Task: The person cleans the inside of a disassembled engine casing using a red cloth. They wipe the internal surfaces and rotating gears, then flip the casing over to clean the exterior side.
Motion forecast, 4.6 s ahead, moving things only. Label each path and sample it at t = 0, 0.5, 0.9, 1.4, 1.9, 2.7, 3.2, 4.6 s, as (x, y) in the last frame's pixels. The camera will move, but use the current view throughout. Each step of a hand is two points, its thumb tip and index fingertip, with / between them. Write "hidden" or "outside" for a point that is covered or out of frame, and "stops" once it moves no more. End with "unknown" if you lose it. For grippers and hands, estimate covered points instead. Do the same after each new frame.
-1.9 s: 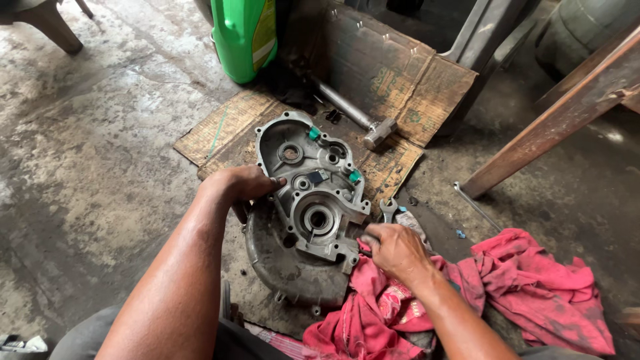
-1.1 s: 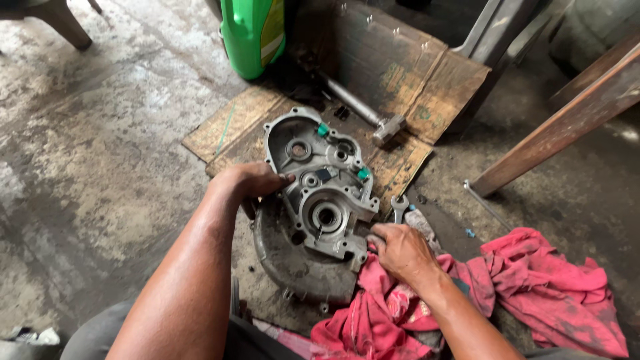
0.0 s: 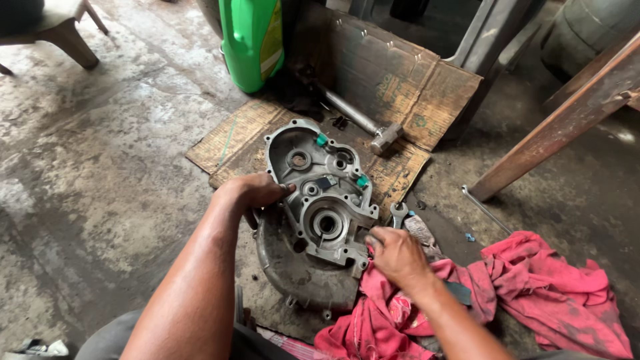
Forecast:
small grey abrasive piece: (372, 241) (368, 238) (369, 235) (372, 238) (372, 240) (378, 237) (379, 235) (379, 225)

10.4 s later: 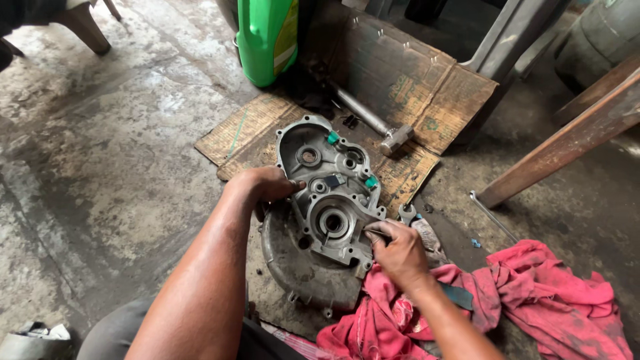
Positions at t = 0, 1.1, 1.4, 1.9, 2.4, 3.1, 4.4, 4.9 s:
red cloth: (381, 321) (379, 318) (434, 287) (388, 288) (378, 285) (392, 289) (381, 292) (384, 287)
left hand: (309, 182)/(287, 194) (307, 168)/(287, 184) (302, 173)/(286, 187) (305, 174)/(288, 188) (303, 173)/(284, 189) (304, 178)/(284, 191) (304, 174)/(283, 188) (297, 172)/(279, 188)
right hand: (373, 233)/(372, 226) (379, 292)/(384, 276) (452, 233)/(431, 224) (403, 256)/(401, 256) (381, 269)/(372, 245) (410, 263)/(402, 253) (378, 274)/(365, 243) (388, 263)/(381, 235)

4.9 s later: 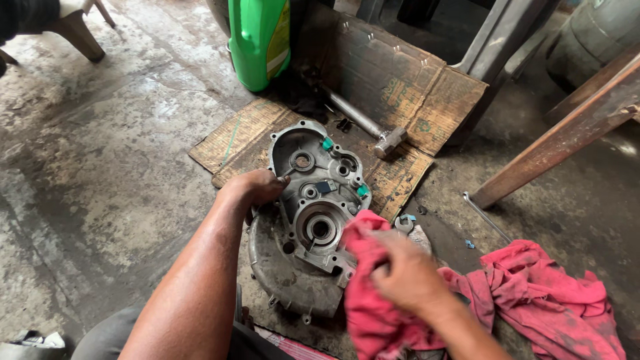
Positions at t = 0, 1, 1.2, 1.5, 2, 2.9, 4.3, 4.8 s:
grey metal engine casing: (310, 217) (308, 191) (320, 172) (317, 168) (315, 173) (317, 168) (317, 172) (321, 174)
red cloth: (376, 290) (378, 319) (368, 325) (384, 348) stops
small grey abrasive piece: hidden hidden hidden hidden hidden hidden (354, 227) (341, 239)
left hand: (290, 177)/(272, 193) (285, 141)/(279, 125) (285, 111)/(279, 66) (308, 164)/(287, 75) (304, 147)/(289, 81) (306, 141)/(300, 90) (306, 135)/(300, 99) (312, 135)/(302, 108)
right hand: (381, 266)/(374, 238) (364, 269)/(371, 246) (360, 291)/(359, 250) (361, 296)/(348, 252) (386, 270)/(392, 249) (346, 218)/(339, 218) (350, 230)/(354, 224) (338, 237)/(342, 227)

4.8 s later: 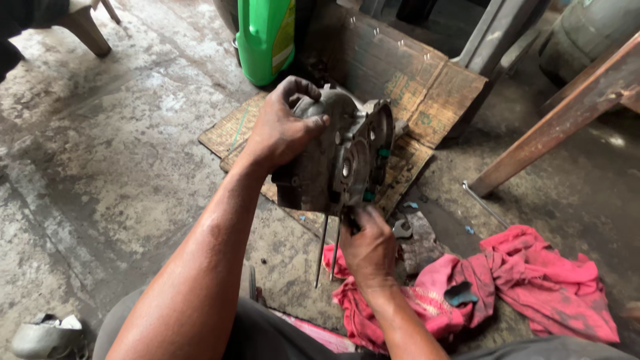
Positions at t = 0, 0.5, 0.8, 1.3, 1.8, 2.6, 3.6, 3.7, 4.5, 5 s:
small grey abrasive piece: (352, 219) (349, 230) (352, 226) (348, 220) (346, 215) (337, 226) (341, 222) (340, 222) (343, 222) (361, 209)
left hand: (326, 118)/(317, 94) (324, 121)/(313, 99) (324, 120)/(313, 98) (323, 120)/(311, 101) stops
right hand: (349, 217)/(353, 208) (343, 225)/(348, 222) (347, 221)/(348, 221) (344, 219)/(345, 217) (343, 212)/(346, 216) (336, 231)/(334, 226) (339, 218)/(340, 217) (344, 217)/(343, 216) (345, 212)/(341, 217) (359, 210)/(357, 201)

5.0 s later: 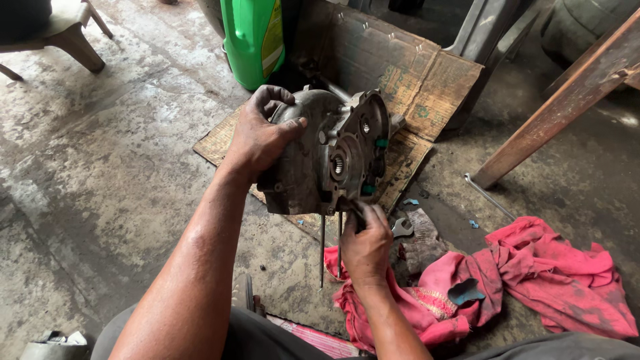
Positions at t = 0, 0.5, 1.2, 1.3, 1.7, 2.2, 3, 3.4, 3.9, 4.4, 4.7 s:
small grey abrasive piece: (355, 212) (351, 212) (351, 212) (353, 212) (350, 212) (354, 212) (351, 204) stops

